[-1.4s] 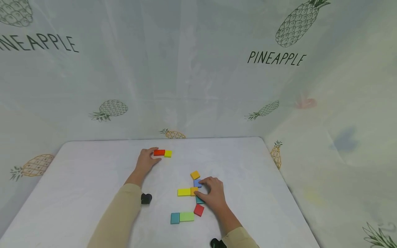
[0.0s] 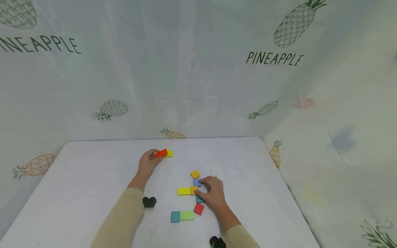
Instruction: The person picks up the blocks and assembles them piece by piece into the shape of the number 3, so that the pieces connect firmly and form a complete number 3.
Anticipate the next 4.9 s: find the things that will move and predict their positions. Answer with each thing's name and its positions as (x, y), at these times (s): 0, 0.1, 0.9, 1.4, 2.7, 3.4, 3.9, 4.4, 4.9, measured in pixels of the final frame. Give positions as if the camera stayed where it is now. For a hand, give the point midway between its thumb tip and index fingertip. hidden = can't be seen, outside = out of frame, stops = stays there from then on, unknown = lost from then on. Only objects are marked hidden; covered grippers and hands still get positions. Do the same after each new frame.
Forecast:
red rectangular block: (161, 153) (163, 153) (182, 164) (184, 169) stops
left hand: (160, 156) (161, 157) (181, 167) (183, 172) stops

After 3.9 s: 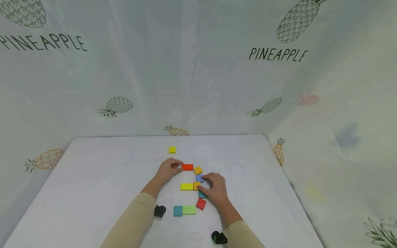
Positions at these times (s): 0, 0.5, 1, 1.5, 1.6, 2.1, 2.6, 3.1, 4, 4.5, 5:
left hand: (183, 169) (183, 169) (184, 168) (184, 169) (184, 169) (184, 168) (180, 160) (175, 154) (172, 152) (173, 153) (177, 159)

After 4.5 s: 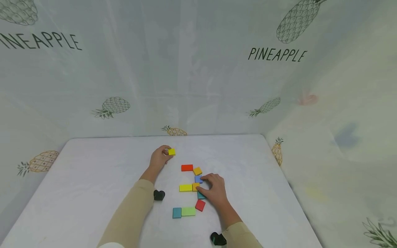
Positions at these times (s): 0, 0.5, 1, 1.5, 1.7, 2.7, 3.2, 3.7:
yellow square block: (172, 152) (175, 157) (177, 162) (177, 166) stops
left hand: (171, 154) (175, 160) (177, 165) (177, 168) stops

